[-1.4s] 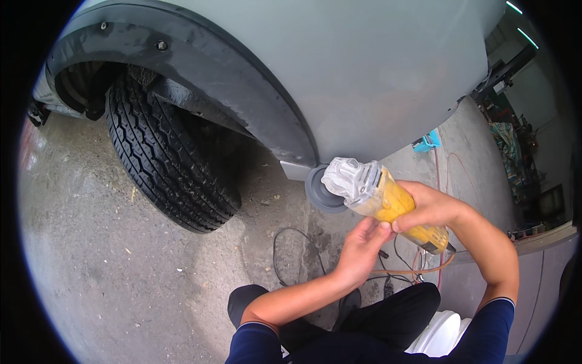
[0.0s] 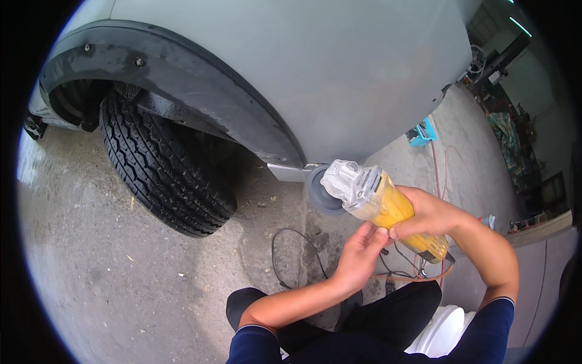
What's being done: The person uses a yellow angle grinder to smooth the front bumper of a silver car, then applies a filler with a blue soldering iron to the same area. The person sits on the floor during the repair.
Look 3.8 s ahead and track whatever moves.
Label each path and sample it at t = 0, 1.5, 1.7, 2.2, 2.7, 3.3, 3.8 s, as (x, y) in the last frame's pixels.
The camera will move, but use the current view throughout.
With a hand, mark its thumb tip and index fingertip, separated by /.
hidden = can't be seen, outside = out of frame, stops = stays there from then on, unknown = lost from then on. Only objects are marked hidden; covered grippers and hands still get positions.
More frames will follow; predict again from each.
yellow angle grinder: (381, 202) (378, 208) (376, 213) (365, 201) (366, 201) (369, 208) (362, 205)
left hand: (381, 226)/(389, 223) (380, 232)/(388, 229) (379, 237)/(388, 227) (373, 227)/(384, 213) (375, 227)/(385, 211) (378, 234)/(389, 220) (372, 230)/(390, 217)
right hand: (390, 234)/(380, 210) (387, 239)/(379, 214) (388, 247)/(382, 212) (380, 236)/(375, 198) (381, 234)/(374, 195) (384, 242)/(380, 201) (379, 237)/(379, 193)

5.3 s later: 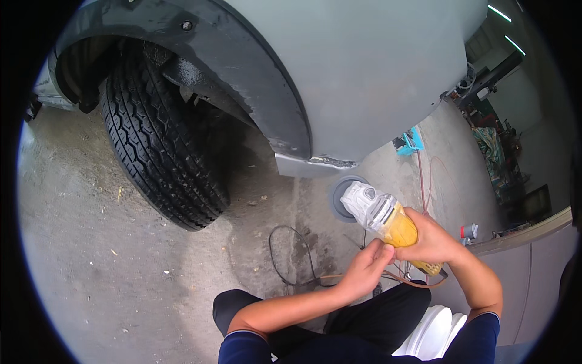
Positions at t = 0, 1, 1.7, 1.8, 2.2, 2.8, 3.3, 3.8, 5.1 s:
yellow angle grinder: (389, 221) (364, 248) (372, 243) (377, 243) (368, 224) (362, 214) stops
left hand: (389, 248)/(394, 244) (357, 304)/(355, 298) (358, 287)/(358, 274) (361, 277)/(357, 263) (360, 245)/(357, 225) (356, 235)/(354, 218) (356, 238)/(352, 216) stops
right hand: (393, 254)/(393, 218) (366, 242)/(353, 243) (370, 262)/(366, 241) (374, 265)/(371, 239) (371, 252)/(367, 219) (363, 242)/(360, 210) (365, 241)/(362, 209) (366, 242)/(364, 208) (370, 239)/(366, 206)

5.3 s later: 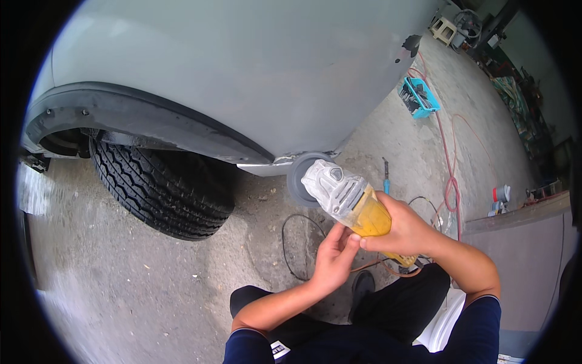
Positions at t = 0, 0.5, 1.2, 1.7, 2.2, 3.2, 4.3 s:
yellow angle grinder: (363, 210) (363, 209) (368, 209) (370, 209) (373, 209) (377, 208) (370, 209)
right hand: (362, 243)/(361, 200) (364, 243)/(362, 200) (368, 243)/(367, 201) (370, 240)/(369, 200) (373, 240)/(372, 200) (380, 239)/(379, 200) (374, 238)/(370, 200)

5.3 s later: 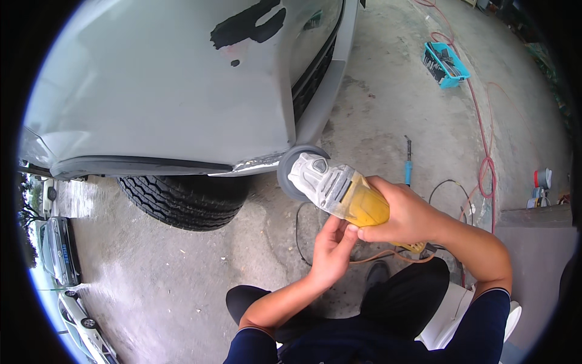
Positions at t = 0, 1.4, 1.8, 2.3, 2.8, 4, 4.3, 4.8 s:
yellow angle grinder: (356, 198) (363, 191) (362, 190) (358, 192) (352, 198) (346, 203) (337, 204) (320, 205)
left hand: (356, 226)/(353, 202) (362, 219)/(356, 194) (361, 218)/(354, 194) (360, 221)/(354, 196) (352, 226)/(348, 199) (343, 230)/(344, 203) (337, 231)/(338, 204) (322, 234)/(324, 207)
right hand: (363, 235)/(360, 191) (372, 222)/(365, 183) (370, 222)/(364, 186) (365, 226)/(362, 189) (353, 232)/(354, 193) (342, 239)/(343, 197) (333, 241)/(337, 198) (314, 245)/(318, 199)

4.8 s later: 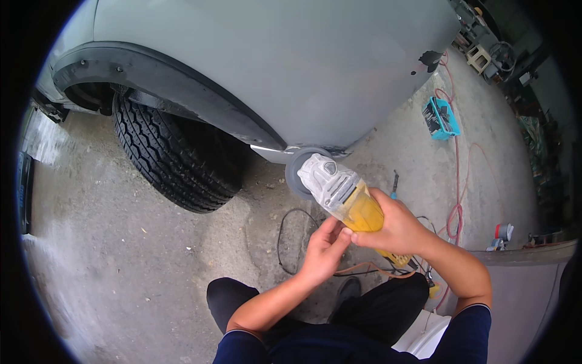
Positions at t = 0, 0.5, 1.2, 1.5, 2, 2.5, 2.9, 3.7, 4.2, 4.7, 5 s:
yellow angle grinder: (356, 204) (353, 203) (356, 202) (356, 202) (362, 204) (365, 205) (367, 207) (374, 210) (378, 210) (361, 206) (351, 202)
right hand: (355, 236)/(357, 197) (348, 235)/(354, 197) (349, 237)/(355, 198) (350, 237)/(356, 198) (354, 237)/(360, 198) (358, 237)/(364, 199) (360, 239)/(366, 200) (368, 240)/(374, 202) (371, 240)/(376, 204) (356, 238)/(362, 197) (347, 237)/(355, 194)

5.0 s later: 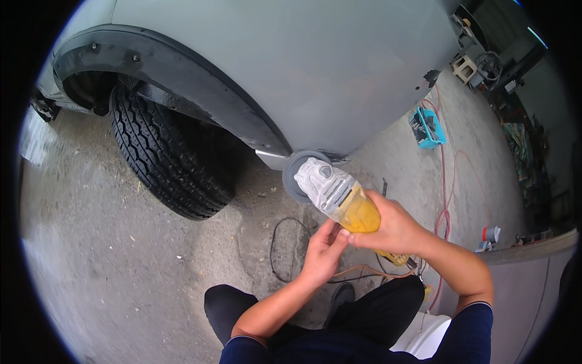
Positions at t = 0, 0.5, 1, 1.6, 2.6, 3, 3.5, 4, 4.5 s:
yellow angle grinder: (352, 206) (352, 205) (358, 207) (374, 211) (401, 237) (397, 238) (393, 233) (355, 204) (350, 191)
right hand: (352, 238)/(355, 198) (350, 236)/(356, 201) (355, 239)/(359, 204) (370, 240)/(373, 206) (407, 238)/(393, 233) (403, 236)/(389, 236) (390, 257)/(400, 224) (371, 240)/(370, 190) (365, 229)/(364, 181)

